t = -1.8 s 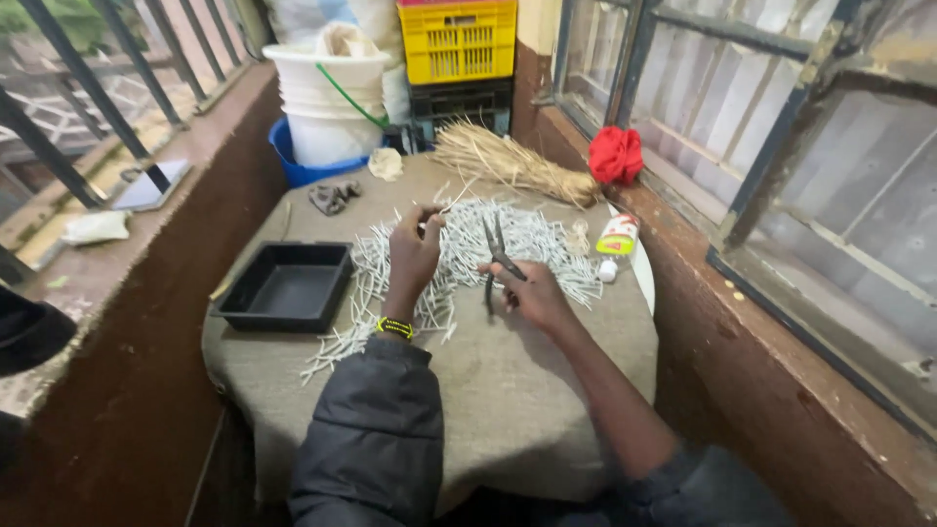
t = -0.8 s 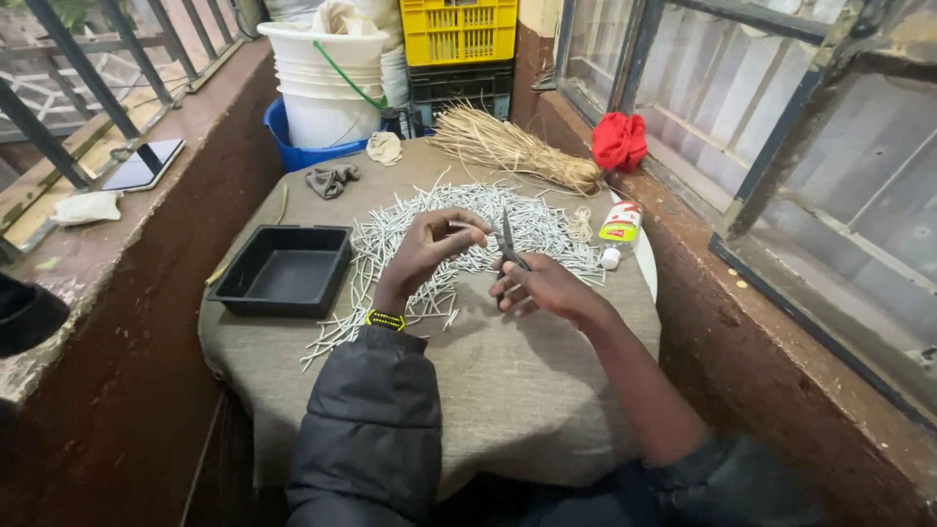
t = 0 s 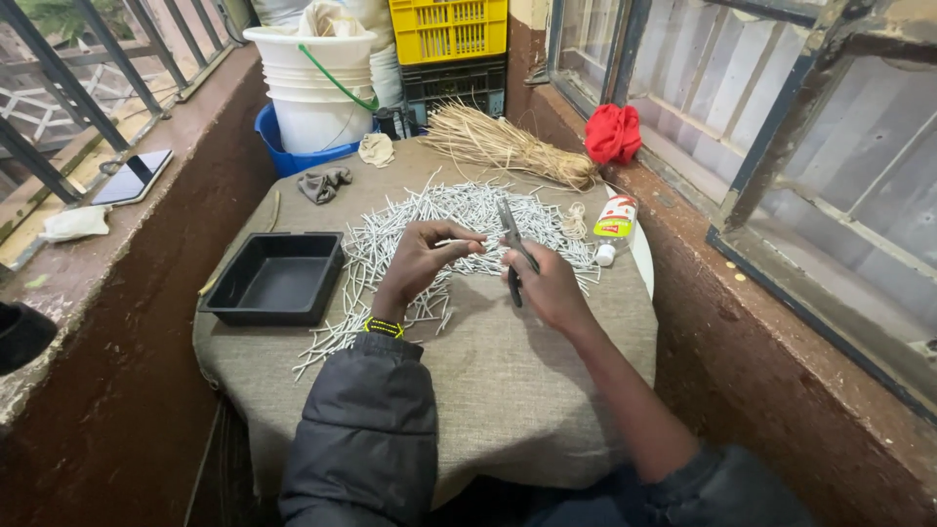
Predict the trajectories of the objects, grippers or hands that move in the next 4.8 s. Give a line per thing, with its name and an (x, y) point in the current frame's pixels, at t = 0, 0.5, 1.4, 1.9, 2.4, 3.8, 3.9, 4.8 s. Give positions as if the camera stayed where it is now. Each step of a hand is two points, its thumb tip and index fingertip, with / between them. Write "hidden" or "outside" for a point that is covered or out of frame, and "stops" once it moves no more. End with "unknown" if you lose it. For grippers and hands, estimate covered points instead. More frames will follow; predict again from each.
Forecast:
dark needle-nose pliers: (514, 239) (510, 245) (506, 257) (499, 259) (497, 248) (476, 255) (475, 253) (523, 253)
thin white stick: (461, 242) (464, 245) (462, 250) (456, 244) (450, 242) (424, 233) (422, 233) (454, 225)
left hand: (484, 247)/(485, 236) (487, 252)/(489, 240) (488, 255)/(487, 247) (481, 252)/(481, 243) (477, 247)/(475, 239) (446, 236)/(449, 242) (448, 235)/(450, 239) (459, 223)/(468, 212)
right hand: (500, 251)/(498, 269) (501, 264)/(496, 265) (471, 277)/(486, 304) (461, 289)/(472, 289) (477, 273)/(476, 290) (447, 265)/(446, 292) (459, 260)/(457, 285) (500, 264)/(494, 291)

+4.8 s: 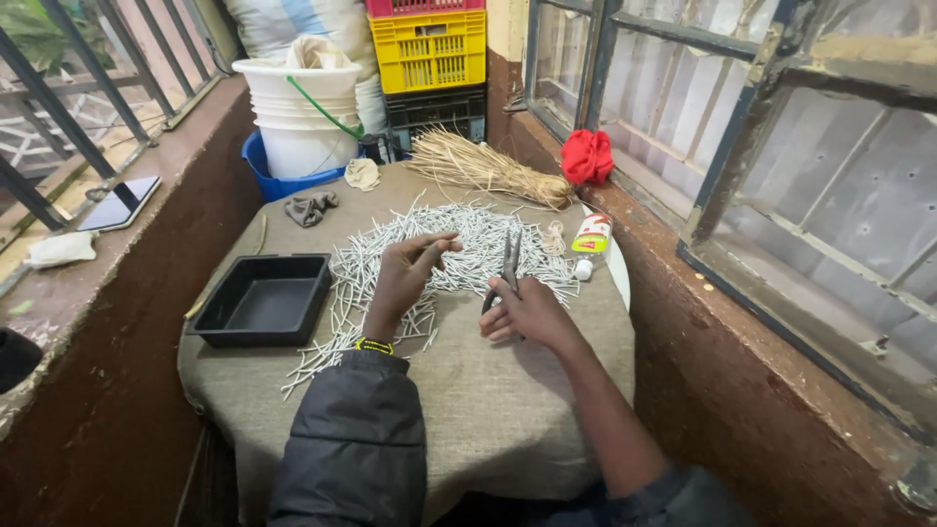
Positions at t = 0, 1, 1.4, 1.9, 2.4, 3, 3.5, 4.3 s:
dark needle-nose pliers: (509, 269) (486, 267) (481, 268) (472, 276) (458, 276) (463, 288) (398, 328) (453, 320)
thin white stick: (444, 244) (468, 270) (461, 274) (452, 281) (442, 282) (441, 275) hidden hidden
left hand: (449, 242)/(457, 232) (488, 277)/(481, 264) (476, 273)/(467, 263) (473, 274)/(456, 274) (462, 285)/(449, 276) (454, 275)/(448, 266) (368, 294)/(363, 285) (330, 338)/(351, 339)
right hand: (489, 280)/(483, 307) (483, 292)/(477, 309) (446, 308)/(461, 297) (459, 307)/(466, 312) (444, 308)/(454, 301) (444, 295)/(435, 298) (383, 339)/(393, 354) (436, 326)/(434, 340)

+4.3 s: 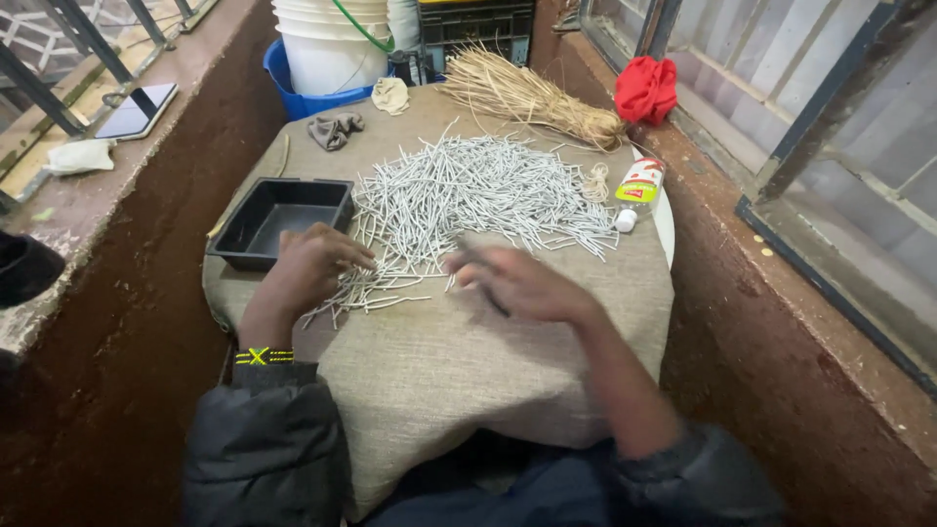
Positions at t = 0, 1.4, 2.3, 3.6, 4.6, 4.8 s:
dark needle-nose pliers: (477, 265) (569, 239) (571, 242) (515, 225) (531, 217) (533, 215)
thin white stick: hidden hidden (408, 155) (486, 175) (498, 211) (508, 223)
left hand: (348, 271)/(370, 274) (436, 222)/(443, 219) (420, 152)/(423, 151) (485, 170)/(478, 174) (504, 213)/(500, 205) (510, 222)/(507, 218)
right hand: (459, 270)/(455, 284) (548, 241)/(536, 267) (547, 242)/(529, 264) (506, 246)/(509, 263) (507, 228)/(508, 247) (507, 237)/(509, 230)

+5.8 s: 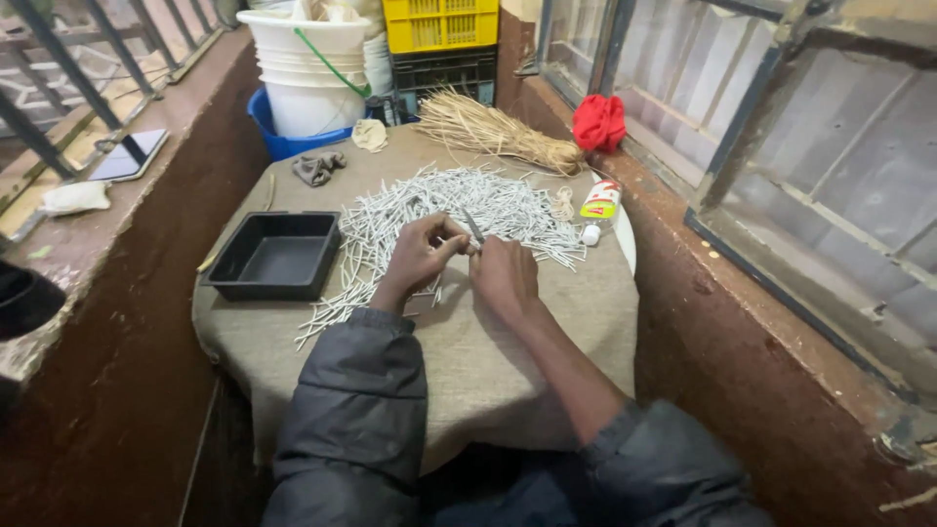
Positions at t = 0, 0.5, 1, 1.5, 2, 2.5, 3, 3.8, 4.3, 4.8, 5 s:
dark needle-nose pliers: (477, 234) (482, 237) (480, 235) (495, 186) (471, 202) (471, 191) (487, 211) (475, 200) (482, 206) (472, 195) (476, 200)
thin white stick: (463, 243) (464, 240) (463, 236) (455, 230) (447, 224) hidden hidden hidden hidden hidden hidden
left hand: (475, 241)/(471, 240) (471, 237)/(474, 236) (469, 232)/(470, 228) (469, 196)/(479, 196) (449, 204)/(460, 228) (446, 197)/(454, 218) (441, 193)/(445, 212) (448, 209)/(438, 227) (443, 203)/(433, 220) (444, 203)/(448, 238) (442, 204)/(440, 234)
right hand: (477, 254)/(487, 264) (465, 257)/(483, 273) (457, 263)/(475, 270) (468, 195)/(455, 210) (436, 196)/(438, 206) (447, 189)/(426, 197) (458, 191)/(438, 208) (448, 189)/(425, 201) (444, 191)/(428, 214) (451, 182)/(438, 217) (470, 189)/(445, 197)

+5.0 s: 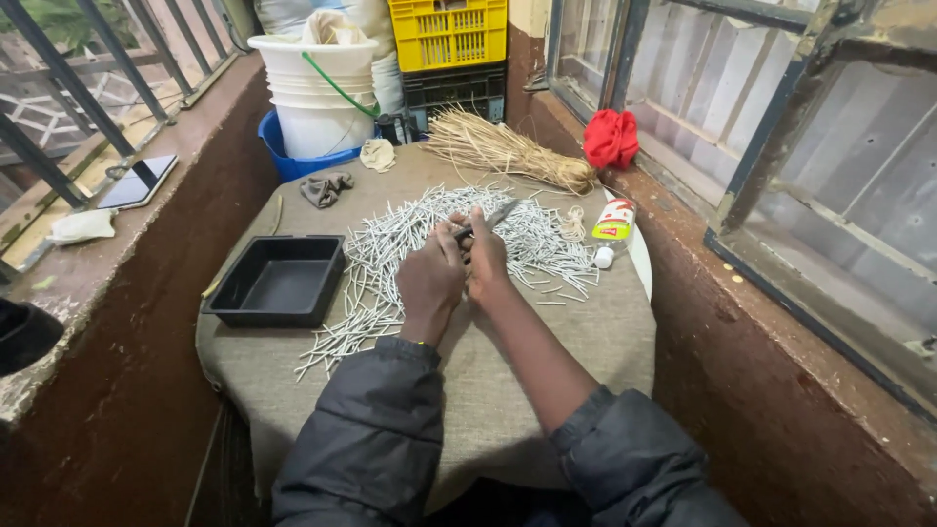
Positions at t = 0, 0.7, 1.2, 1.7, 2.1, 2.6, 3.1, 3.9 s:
dark needle-nose pliers: (486, 222) (466, 205) (450, 209) (434, 214) (407, 195) (445, 198) (431, 212) (457, 226)
left hand: (449, 229)/(448, 259) (462, 226)/(465, 214) (482, 218)/(475, 230) (466, 195)/(472, 228) (427, 182)/(452, 216) (435, 195)/(460, 221) (430, 201)/(449, 222) (440, 213)/(447, 232)
right hand: (479, 212)/(454, 219) (452, 229)/(461, 226) (444, 253)/(454, 255) (449, 259)/(451, 250) (437, 263)/(450, 253) (442, 212)/(436, 227) (422, 223)/(410, 242) (464, 222)/(455, 248)

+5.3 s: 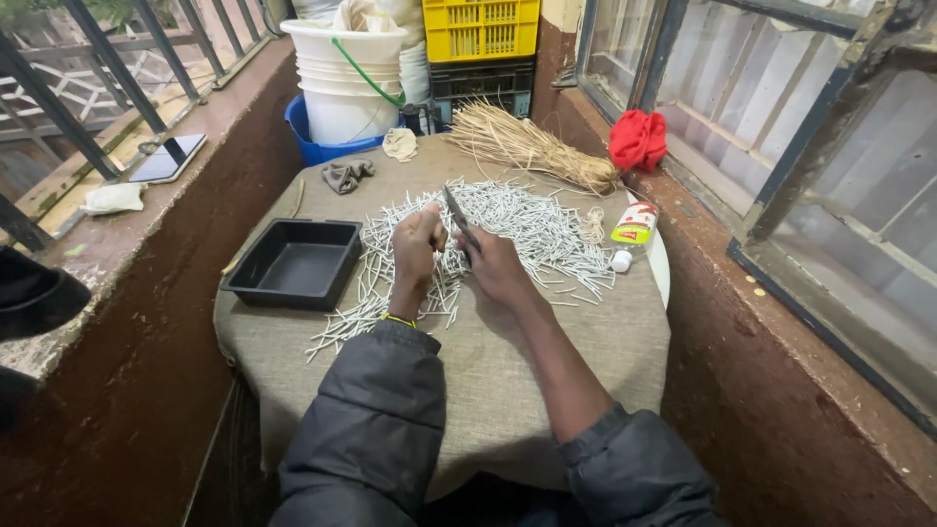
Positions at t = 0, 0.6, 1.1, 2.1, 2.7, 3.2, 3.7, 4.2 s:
dark needle-nose pliers: (460, 221) (443, 224) (458, 228) (506, 230) (507, 238) (513, 215) (495, 220) (484, 223)
thin white stick: hidden hidden hidden (476, 211) (489, 232) (483, 226) (476, 220) (470, 214)
left hand: (436, 206)/(439, 240) (381, 221)/(381, 256) (390, 258)/(383, 253) (488, 208)/(485, 203) (505, 235)/(489, 225) (482, 214)/(485, 213) (469, 219)/(478, 228) (452, 208)/(471, 209)
right hand: (459, 243)/(456, 250) (451, 245)/(441, 217) (451, 242)/(453, 208) (494, 246)/(488, 266) (493, 252)/(502, 268) (490, 227)/(491, 242) (459, 216)/(461, 247) (461, 228)/(459, 262)

